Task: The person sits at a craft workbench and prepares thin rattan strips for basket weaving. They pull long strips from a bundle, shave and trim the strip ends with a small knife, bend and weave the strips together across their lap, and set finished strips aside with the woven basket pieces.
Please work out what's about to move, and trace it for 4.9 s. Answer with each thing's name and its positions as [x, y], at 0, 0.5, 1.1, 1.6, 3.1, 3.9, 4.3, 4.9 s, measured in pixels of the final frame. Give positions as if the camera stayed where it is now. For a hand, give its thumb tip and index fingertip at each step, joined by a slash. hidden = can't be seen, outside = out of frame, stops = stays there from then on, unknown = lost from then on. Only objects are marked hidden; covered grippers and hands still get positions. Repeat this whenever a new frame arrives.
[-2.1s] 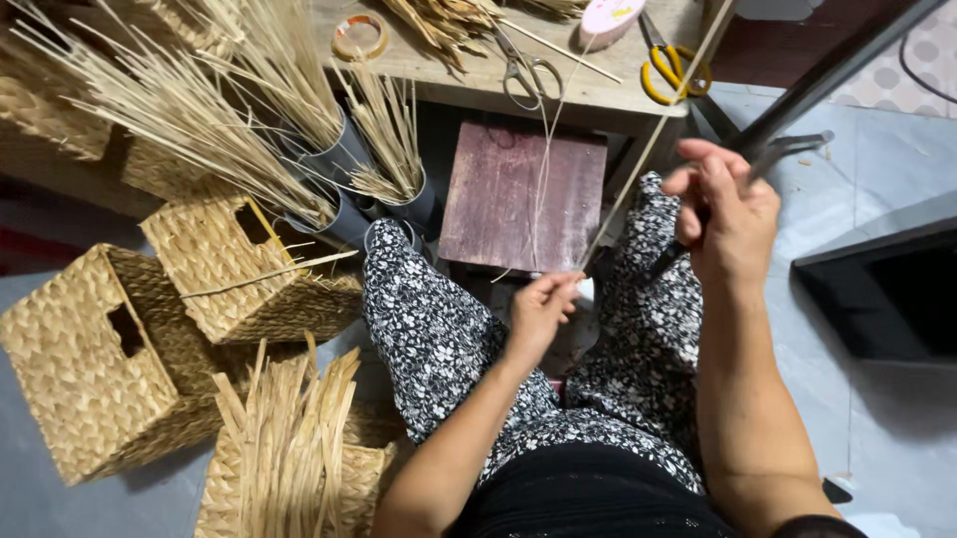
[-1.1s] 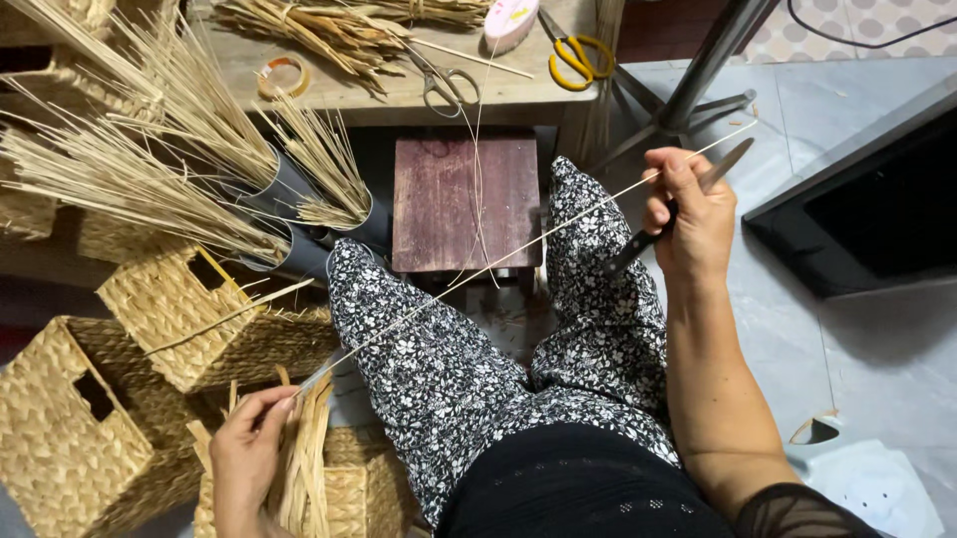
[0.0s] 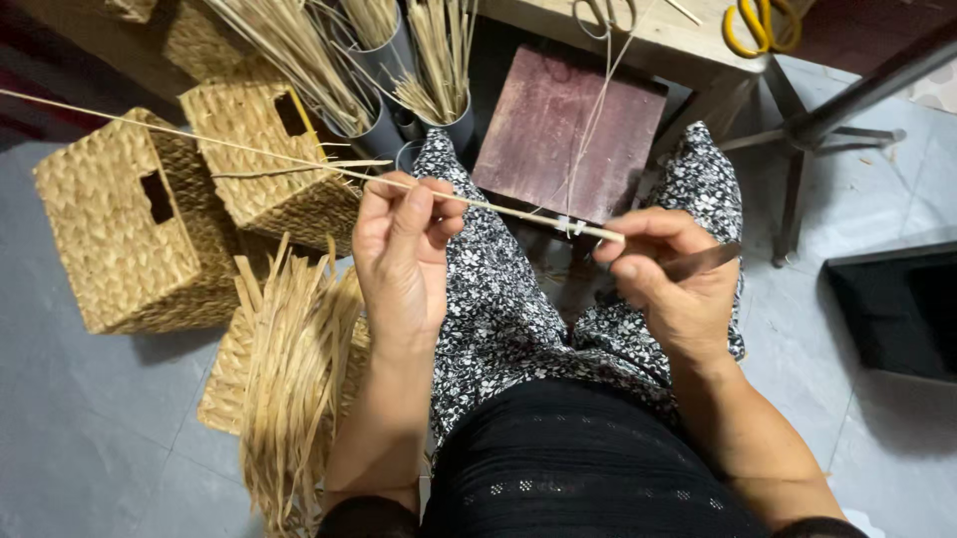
thin rattan strip: [307, 163] [366, 241] [393, 262] [396, 268] [396, 274] [395, 274] [396, 273] [419, 263]
small black-handled knife: [676, 269] [701, 265] [646, 302] [641, 323] [629, 324] [625, 324] [627, 324] [577, 332]
left hand: [415, 192]/[412, 192] [564, 291]/[571, 264] [584, 249]/[592, 230] [591, 249]/[599, 229] [598, 245]/[596, 227] [598, 252]/[601, 234] [602, 253]/[601, 235] [526, 260]/[523, 250]
right hand: [624, 259]/[627, 226] [641, 247]/[640, 240] [676, 276]/[631, 219] [668, 292]/[630, 233] [656, 282]/[623, 226] [646, 284]/[614, 232] [647, 281]/[615, 231] [576, 290]/[547, 253]

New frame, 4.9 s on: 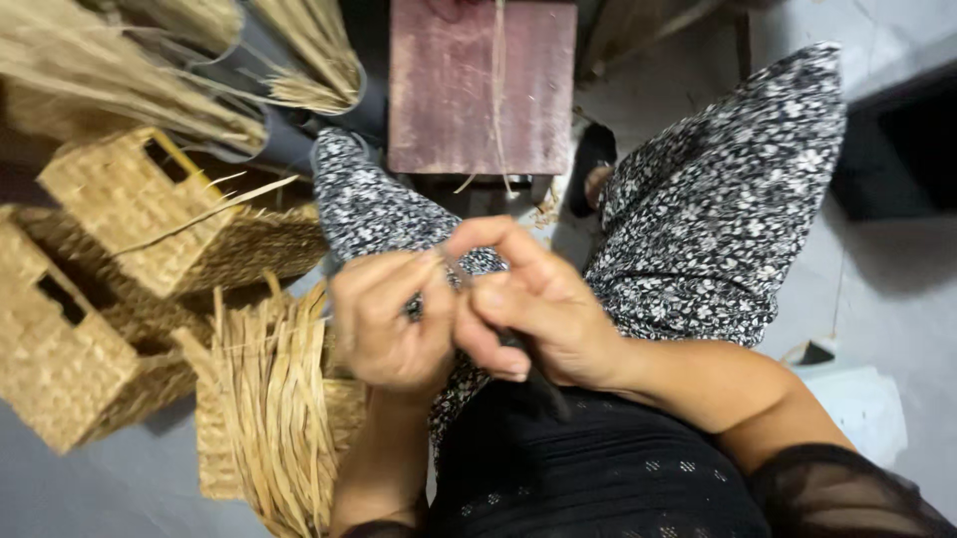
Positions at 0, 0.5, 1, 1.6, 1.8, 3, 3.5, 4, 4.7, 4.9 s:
thin rattan strip: [307, 314] [329, 289] [339, 274] [319, 288] [323, 282] [325, 286] [325, 288] [324, 292] [327, 309] [328, 316]
small black-handled knife: [505, 332] [503, 300] [511, 286] [533, 279] [544, 279] [566, 278] [572, 279] [576, 275] [576, 289] [576, 289]
left hand: [437, 262]/[421, 260] [438, 243]/[432, 245] [454, 239]/[442, 239] [472, 225]/[464, 216] [485, 216]/[479, 210] [510, 220]/[503, 212] [511, 226]/[510, 214] [515, 235]/[528, 213] [520, 228]/[513, 223] [520, 227]/[516, 220]
right hand: [491, 288]/[453, 250] [489, 258]/[452, 244] [497, 237]/[457, 231] [520, 228]/[491, 209] [535, 227]/[506, 207] [556, 220]/[530, 216] [566, 221]/[533, 218] [571, 212]/[550, 219] [577, 233]/[537, 218] [576, 230]/[537, 219]

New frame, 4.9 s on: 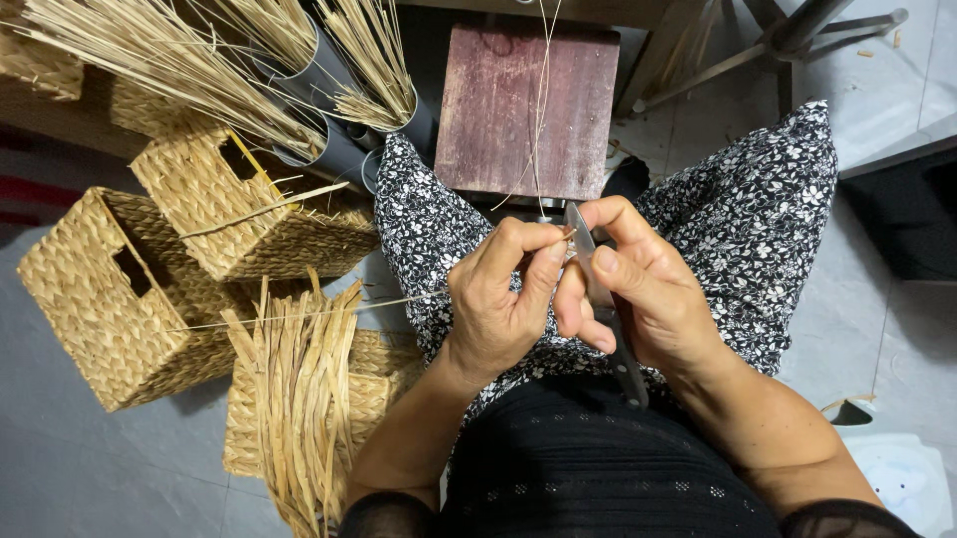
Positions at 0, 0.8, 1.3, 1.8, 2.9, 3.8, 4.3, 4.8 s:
thin rattan strip: [374, 305] [381, 322] [379, 320] [380, 318] [381, 337] stops

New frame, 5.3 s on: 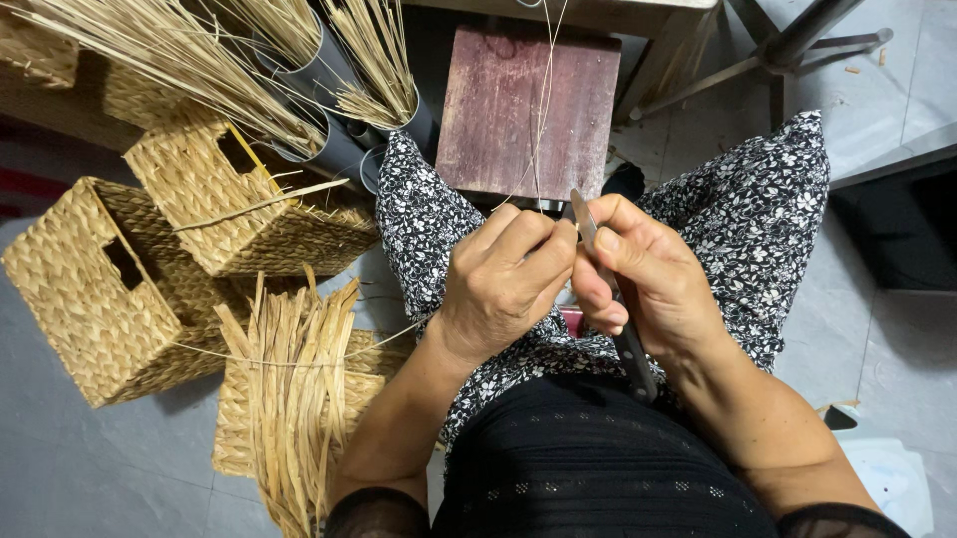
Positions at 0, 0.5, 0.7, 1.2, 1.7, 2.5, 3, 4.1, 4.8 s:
thin rattan strip: [381, 342] [380, 341] [381, 345] [398, 358] [537, 273] [152, 307] [242, 274] [340, 367] [396, 347]
small black-handled knife: [612, 294] [607, 296] [603, 299] [614, 344] [882, 247] [624, 284] [615, 230] [576, 297] [617, 304]
left hand: [570, 247]/[572, 228] [567, 240]/[562, 230] [570, 252]/[568, 240] [589, 292]/[585, 279] [527, 283]/[526, 269] [103, 333]/[71, 318] [312, 271]/[301, 258] [513, 313]/[521, 298] [530, 280]/[540, 263]
right hand: [609, 228]/[580, 233] [607, 245]/[583, 230] [607, 254]/[577, 237] [622, 310]/[595, 273] [911, 243]/[947, 184] [594, 281]/[574, 254] [579, 220]/[565, 215] [542, 289]/[530, 298] [621, 283]/[588, 263]

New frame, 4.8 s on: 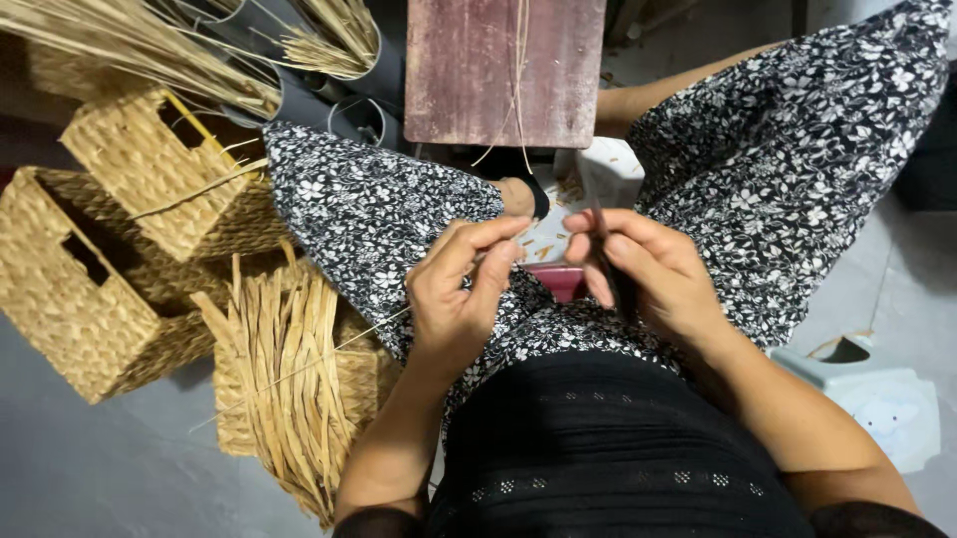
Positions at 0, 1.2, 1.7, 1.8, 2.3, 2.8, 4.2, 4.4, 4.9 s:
thin rattan strip: [366, 332] [395, 318] [396, 315] [395, 315] [395, 310] [397, 326] [395, 319] [391, 317] [391, 311]
small black-handled knife: [610, 262] [629, 290] [632, 289] [632, 290] [624, 287] [621, 290] [623, 280] stops
left hand: [510, 245]/[520, 224] [575, 252]/[577, 239] [581, 250]/[578, 242] [581, 252]/[579, 244] [581, 249]/[583, 240] [585, 246]/[580, 242] [584, 242]/[582, 234] [577, 247]/[578, 238] [580, 250]/[585, 239]
right hand: [614, 239]/[577, 218] [661, 279]/[592, 238] [660, 276]/[591, 242] [661, 278]/[595, 242] [654, 277]/[610, 239] [651, 283]/[604, 229] [651, 274]/[613, 232] [646, 276]/[608, 236] [647, 268]/[611, 240]

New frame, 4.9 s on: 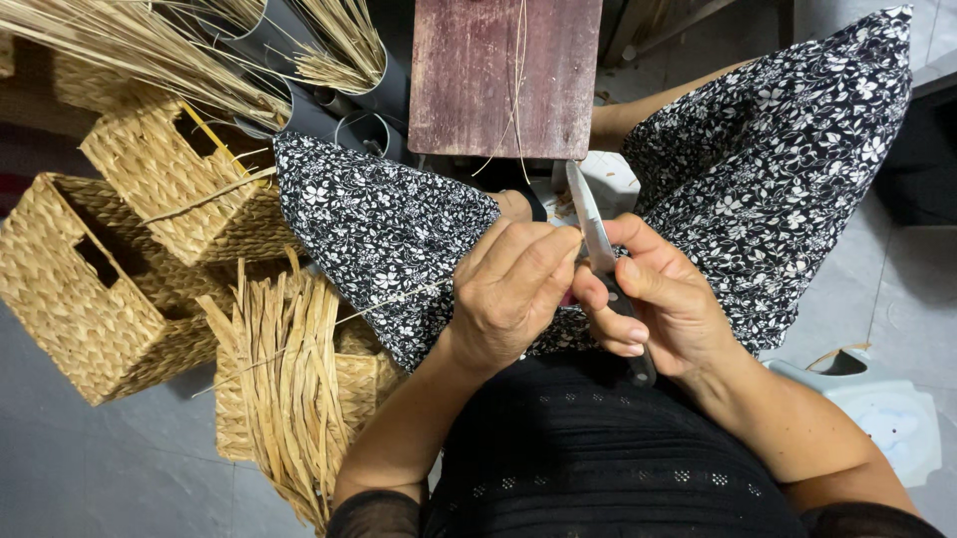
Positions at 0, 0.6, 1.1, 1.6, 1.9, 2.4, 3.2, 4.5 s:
left hand: [568, 244]/[571, 231] [569, 239]/[563, 234] [569, 241]/[565, 232] [563, 237]/[560, 231] [565, 238]/[561, 226] [566, 244]/[566, 231] [567, 250]/[563, 242] [530, 533]/[546, 516]

